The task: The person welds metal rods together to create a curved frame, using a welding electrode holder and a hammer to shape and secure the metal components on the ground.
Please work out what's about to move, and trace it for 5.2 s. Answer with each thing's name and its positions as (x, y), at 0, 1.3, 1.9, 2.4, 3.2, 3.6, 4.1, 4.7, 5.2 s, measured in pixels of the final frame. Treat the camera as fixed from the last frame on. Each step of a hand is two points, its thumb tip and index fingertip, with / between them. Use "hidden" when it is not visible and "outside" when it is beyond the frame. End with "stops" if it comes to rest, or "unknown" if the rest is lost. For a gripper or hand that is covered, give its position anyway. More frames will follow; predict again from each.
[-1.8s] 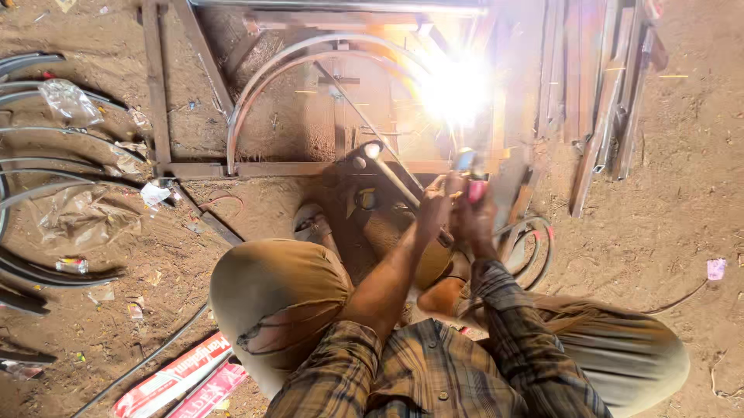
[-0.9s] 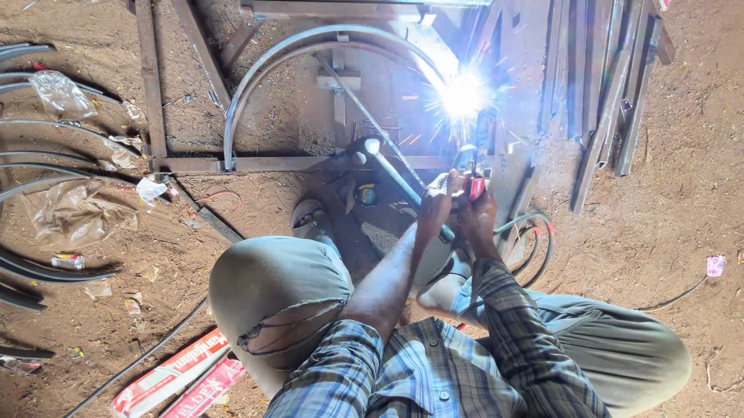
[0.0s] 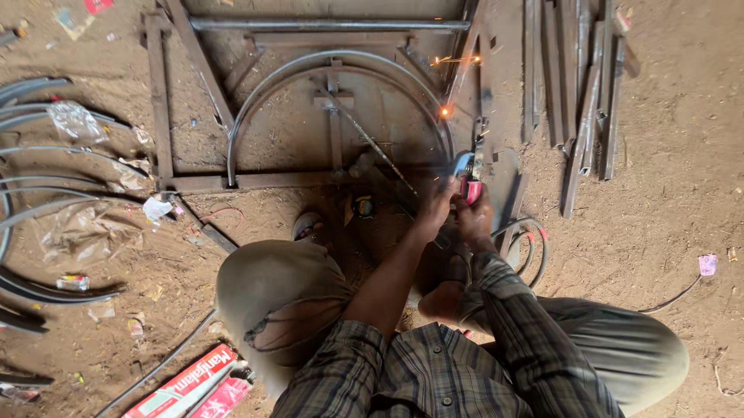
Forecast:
red and blue welding electrode holder: (475, 173) (459, 165) (457, 162) (468, 159) (460, 156) stops
left hand: (453, 179)/(460, 185) (462, 203)/(427, 165) (463, 200)/(424, 163) (467, 196)/(436, 154) (464, 195)/(427, 158) stops
right hand: (458, 196)/(467, 185) (438, 185)/(451, 175) (435, 179)/(447, 172) (445, 176)/(450, 165) (439, 173)/(441, 166) (441, 174)/(448, 167) (445, 173)/(443, 164) (446, 174)/(447, 165) (451, 170)/(448, 159)

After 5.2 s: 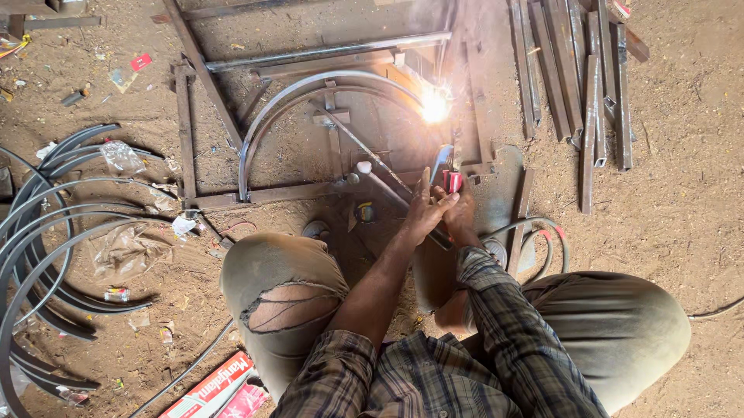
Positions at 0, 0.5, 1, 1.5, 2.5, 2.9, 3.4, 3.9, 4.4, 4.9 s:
right hand: (454, 182)/(451, 173) (454, 186)/(454, 176) (452, 187)/(448, 183) (452, 190)/(450, 181) (454, 193)/(451, 184) stops

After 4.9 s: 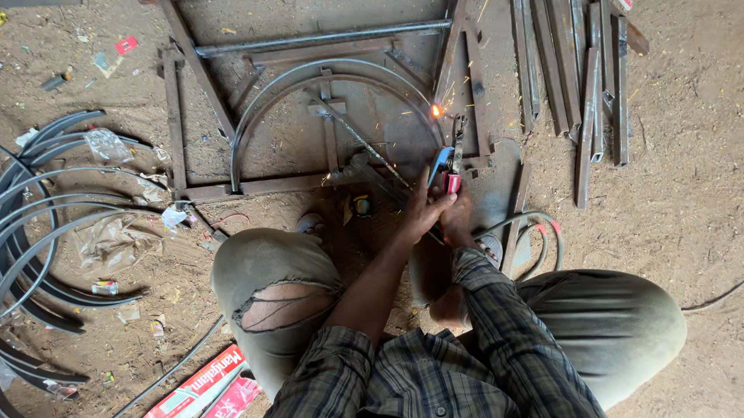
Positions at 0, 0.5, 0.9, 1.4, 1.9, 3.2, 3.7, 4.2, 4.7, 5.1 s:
left hand: (454, 197)/(428, 166) (455, 198)/(427, 168) (455, 198)/(424, 167) (456, 198)/(427, 166) (454, 198)/(427, 166) (455, 199)/(429, 166) (455, 200)/(424, 170) (454, 198)/(420, 176) (455, 199)/(432, 168) (437, 193)/(424, 173)
right hand: (446, 185)/(446, 176) (454, 184)/(445, 177) (444, 187)/(445, 179) (445, 187)/(447, 175) (449, 185)/(445, 177) (457, 184)/(446, 178) (454, 186)/(445, 181) (450, 187)/(447, 178) (441, 188)/(446, 181) (431, 194)/(440, 184)

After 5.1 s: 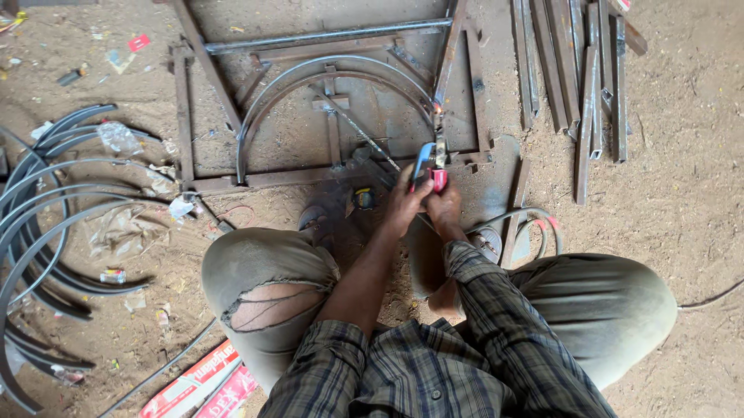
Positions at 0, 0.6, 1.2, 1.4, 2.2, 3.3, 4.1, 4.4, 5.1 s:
red and blue welding electrode holder: (439, 166) (398, 169) (367, 163) (369, 124) (372, 141) (372, 124) (344, 142) (345, 144) (350, 143)
left hand: (430, 182)/(419, 163) (386, 180)/(387, 179) (354, 178)/(362, 175) (352, 135)/(360, 134) (366, 147)/(375, 154) (357, 123)/(359, 124) (340, 142)/(354, 146) (338, 144)/(350, 147) (346, 145)/(357, 147)
right hand: (426, 185)/(435, 175) (396, 184)/(395, 180) (375, 195)/(375, 181) (377, 154)/(375, 140) (365, 164)/(380, 151) (385, 145)/(386, 130) (363, 157)/(351, 131) (365, 159)/(352, 133) (368, 159)/(361, 135)

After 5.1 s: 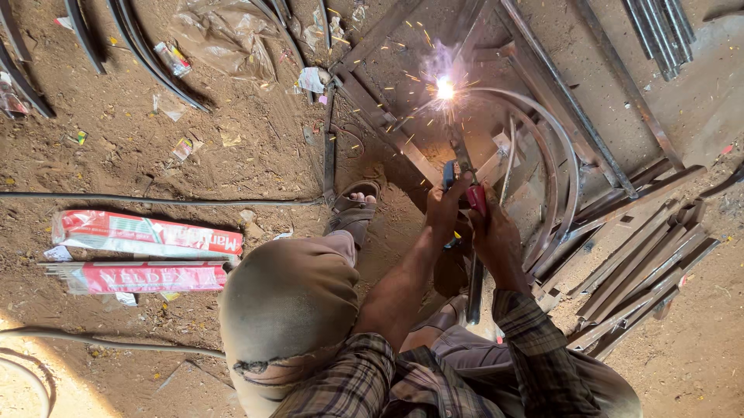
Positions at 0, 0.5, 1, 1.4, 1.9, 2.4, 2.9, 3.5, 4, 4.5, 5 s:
right hand: (470, 211)/(487, 184) (468, 213)/(485, 182) (470, 211)/(488, 181) (477, 206)/(479, 198) (467, 208)/(482, 178) stops

